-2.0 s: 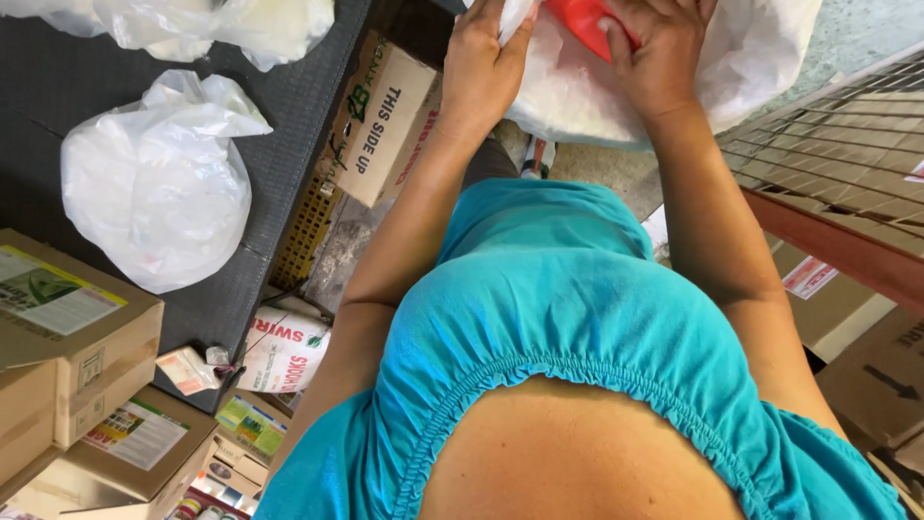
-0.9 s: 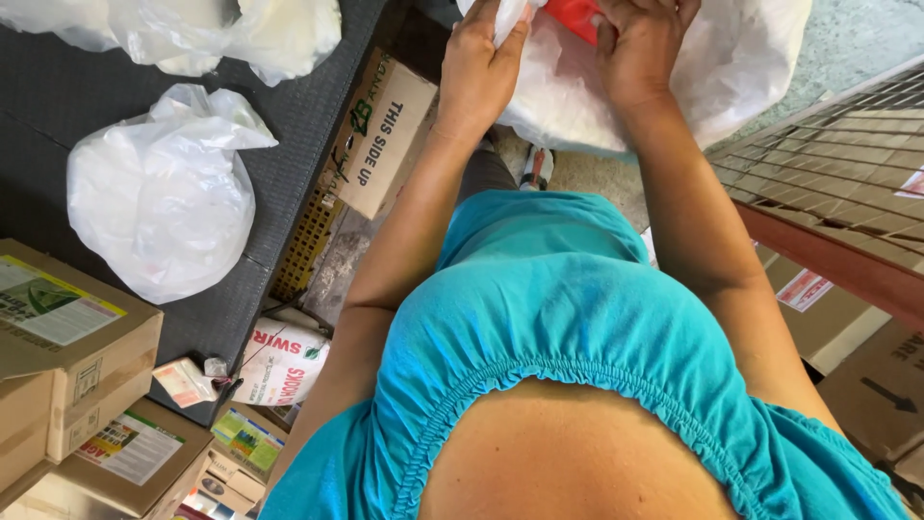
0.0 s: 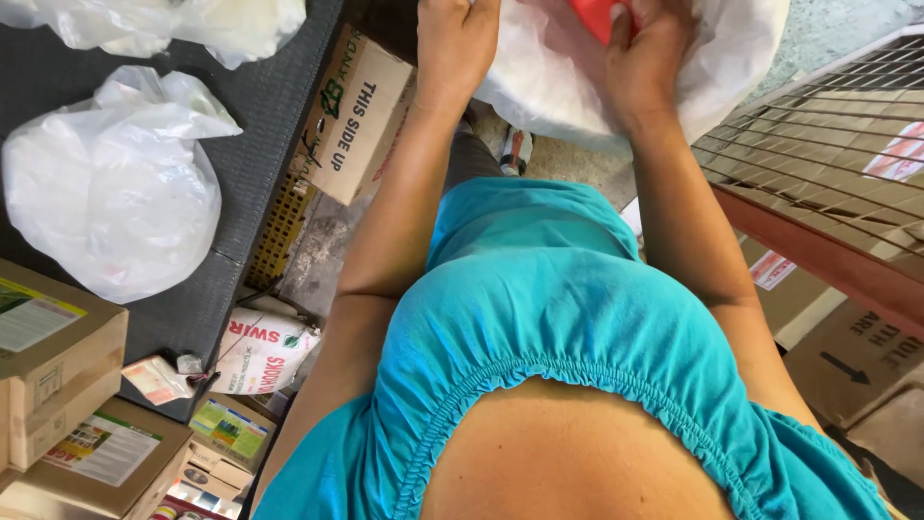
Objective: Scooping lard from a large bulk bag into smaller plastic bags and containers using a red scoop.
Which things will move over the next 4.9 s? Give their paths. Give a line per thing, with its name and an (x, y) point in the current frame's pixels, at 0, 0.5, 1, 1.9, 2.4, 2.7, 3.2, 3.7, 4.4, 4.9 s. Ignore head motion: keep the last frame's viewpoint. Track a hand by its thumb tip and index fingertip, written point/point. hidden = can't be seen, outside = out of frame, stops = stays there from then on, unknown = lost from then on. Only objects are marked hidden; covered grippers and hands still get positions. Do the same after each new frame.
red plastic scoop: (596, 16) (591, 13) (579, 1) outside outside (585, 66) (604, 85) outside outside outside
left hand: outside/(478, 4) outside/(475, 8) outside/(473, 8) outside outside outside (501, 8)/outside (251, 50)/outside outside (193, 2)/outside
right hand: (621, 14)/outside (621, 13)/(614, 7) (600, 5)/outside (572, 20)/outside (586, 26)/outside (629, 118)/(634, 78) (668, 187)/(699, 150) outside outside outside

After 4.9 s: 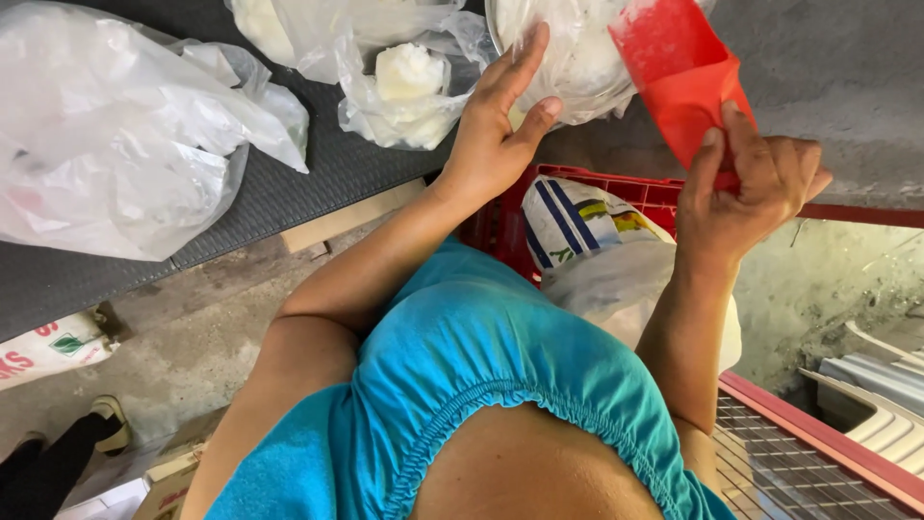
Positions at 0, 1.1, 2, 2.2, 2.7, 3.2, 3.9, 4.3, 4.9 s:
red plastic scoop: (684, 81) (654, 76) (735, 256) (739, 314) (709, 336) (639, 239) (599, 222) (651, 232) (615, 182)
left hand: (557, 107)/(543, 32) (560, 110)/(550, 36) (603, 155)/(580, 80) (642, 213)/(642, 143) (653, 236)/(686, 226) (623, 211)/(682, 191) (626, 206)/(685, 191) (634, 197)/(674, 190) (626, 196)/(673, 185)
right hand: (711, 141)/(724, 111) (688, 134)/(694, 106) (779, 294)/(795, 276) (771, 361)/(785, 346) (730, 394)/(743, 381) (641, 265)/(662, 243) (626, 242)/(628, 234) (645, 256)/(671, 237) (638, 193)/(640, 194)

